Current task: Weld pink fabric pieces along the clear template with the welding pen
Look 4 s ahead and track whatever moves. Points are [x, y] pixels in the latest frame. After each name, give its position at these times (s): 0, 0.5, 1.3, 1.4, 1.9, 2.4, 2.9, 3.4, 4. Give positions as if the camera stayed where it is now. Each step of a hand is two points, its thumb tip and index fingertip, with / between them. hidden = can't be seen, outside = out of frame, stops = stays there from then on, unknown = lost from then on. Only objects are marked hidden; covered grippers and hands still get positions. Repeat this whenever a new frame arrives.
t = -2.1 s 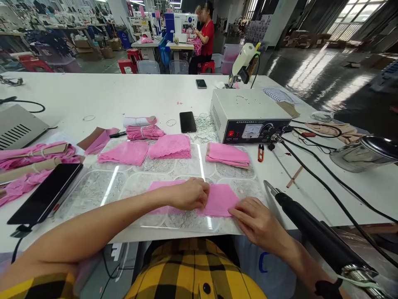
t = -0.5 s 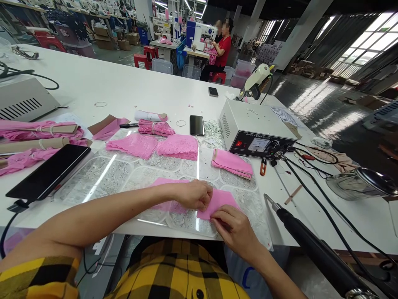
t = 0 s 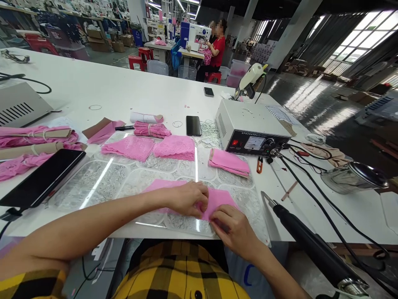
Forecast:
pink fabric piece: [218, 203] [217, 203] [215, 202] [206, 201] [173, 201] [173, 200] [163, 198] [162, 197] [159, 192]
left hand: [199, 218]/[202, 214] [203, 215]/[201, 216] [202, 202]/[205, 206] [198, 189]/[202, 193] [165, 185]/[169, 181] [160, 193]/[171, 183] [152, 192]/[160, 183] [149, 192]/[156, 181] [189, 216]/[204, 210]
right hand: [214, 219]/[210, 221] [216, 216]/[214, 223] [229, 196]/[222, 195] [215, 188]/[208, 188] [183, 184]/[178, 184] [198, 192]/[197, 195] [188, 183]/[186, 186] [183, 189]/[179, 188] [251, 210]/[244, 207]

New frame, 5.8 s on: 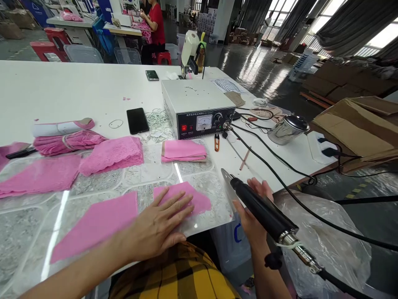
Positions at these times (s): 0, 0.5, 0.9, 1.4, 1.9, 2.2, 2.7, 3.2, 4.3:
black welding pen: [264, 211] [298, 197] [299, 202] [301, 211] [293, 208] [293, 207] [290, 207] [288, 208] [298, 213]
left hand: [184, 235]/[196, 208] [157, 223]/[172, 204] [142, 224]/[166, 210] [150, 223]/[170, 211] [150, 222]/[169, 212] [149, 223]/[169, 211] [150, 222]/[169, 212] [151, 221]/[169, 212] [141, 223]/[166, 213]
right hand: [236, 203]/[260, 185] [289, 185]/[292, 179] unknown

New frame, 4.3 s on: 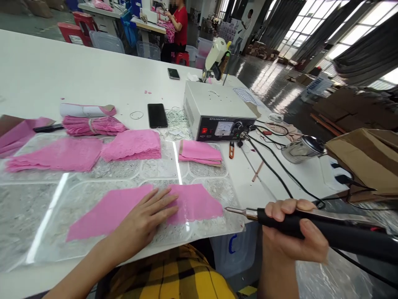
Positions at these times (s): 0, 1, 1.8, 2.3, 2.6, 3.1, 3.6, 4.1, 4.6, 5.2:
black welding pen: [330, 233] [240, 229] [238, 228] [214, 234] [207, 235] [206, 233] [202, 234] [199, 232] [194, 235] [157, 222]
left hand: [156, 215]/[181, 209] [156, 223]/[175, 220] [148, 222]/[170, 219] [122, 246]/[141, 229] [125, 250]/[143, 234] [128, 251]/[144, 229] [127, 250]/[143, 231] [128, 250]/[144, 229] [128, 250]/[143, 228] [39, 249]/[80, 232]
right hand: [304, 222]/[301, 208] [221, 231]/[218, 216] [219, 229]/[218, 217] [198, 237]/[197, 220] [190, 234]/[190, 220] [190, 234]/[188, 217] [186, 234]/[184, 218] [182, 235]/[180, 219] [175, 234]/[177, 225] [144, 223]/[154, 195]

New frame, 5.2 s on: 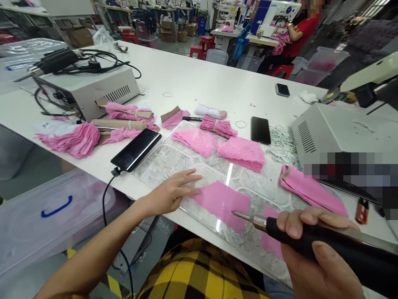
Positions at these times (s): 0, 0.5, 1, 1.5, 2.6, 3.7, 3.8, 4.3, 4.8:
black welding pen: [342, 251] [269, 218] [245, 211] [244, 210] [297, 207] [378, 229] [377, 228] [370, 227] [310, 189]
left hand: [182, 190]/[202, 195] [177, 191]/[200, 196] [181, 191]/[200, 196] [182, 191]/[200, 195] [180, 187]/[200, 189] [213, 198]/[222, 197] [212, 198]/[222, 198] [210, 198]/[220, 198] [198, 200]/[210, 198]
right hand: [316, 239]/[325, 218] [242, 205]/[249, 195] [223, 200]/[231, 191] [221, 199]/[228, 192] [259, 193]/[267, 186] [322, 207]/[329, 199] [322, 206]/[328, 198] [315, 203]/[323, 201] [271, 177]/[276, 170]

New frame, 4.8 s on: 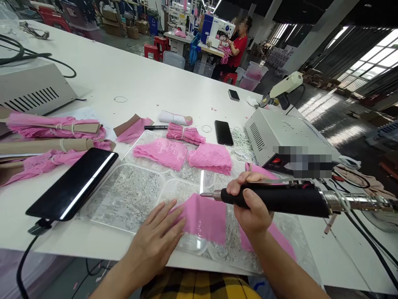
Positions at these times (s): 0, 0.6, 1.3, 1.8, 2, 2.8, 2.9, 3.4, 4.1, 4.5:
black welding pen: [279, 198] [258, 195] [257, 198] [252, 198] [250, 202] [236, 209] [232, 210] [231, 207] [304, 208] [301, 208]
left hand: [178, 228]/[191, 222] [171, 230]/[183, 223] [163, 238]/[177, 229] [164, 240]/[175, 230] [161, 247]/[172, 236] [160, 252]/[171, 239] [160, 253]/[172, 238] [158, 251]/[172, 238] [220, 256]/[228, 245] [223, 262]/[230, 251]
right hand: [246, 190]/[249, 182] [230, 188]/[234, 181] [227, 192]/[230, 185] [225, 192]/[228, 187] [221, 197]/[223, 190] [207, 205]/[210, 197] [204, 206]/[207, 199] [200, 204]/[205, 200] [270, 197]/[275, 191] [266, 197]/[271, 193]

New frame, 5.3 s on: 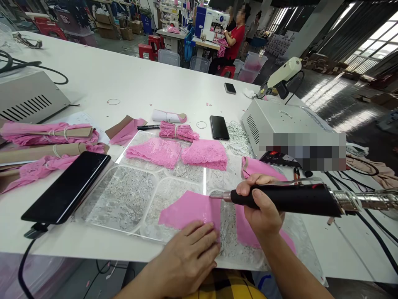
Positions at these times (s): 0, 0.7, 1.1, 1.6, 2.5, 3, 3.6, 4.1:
black welding pen: [288, 199] [270, 194] [269, 194] [319, 215] [318, 217] [325, 231] [378, 230] [388, 218]
left hand: [217, 260]/[223, 247] [217, 263]/[223, 248] [215, 260]/[223, 247] [215, 260]/[224, 248] [217, 262]/[224, 249] [218, 264]/[225, 250] [223, 258]/[234, 251] [271, 249]/[272, 231]
right hand: [255, 189]/[260, 185] [238, 186]/[242, 181] [238, 186]/[243, 183] [285, 208]/[286, 198] [282, 210]/[284, 204] [286, 223]/[284, 215] [325, 215]/[325, 206] [340, 204]/[345, 196]

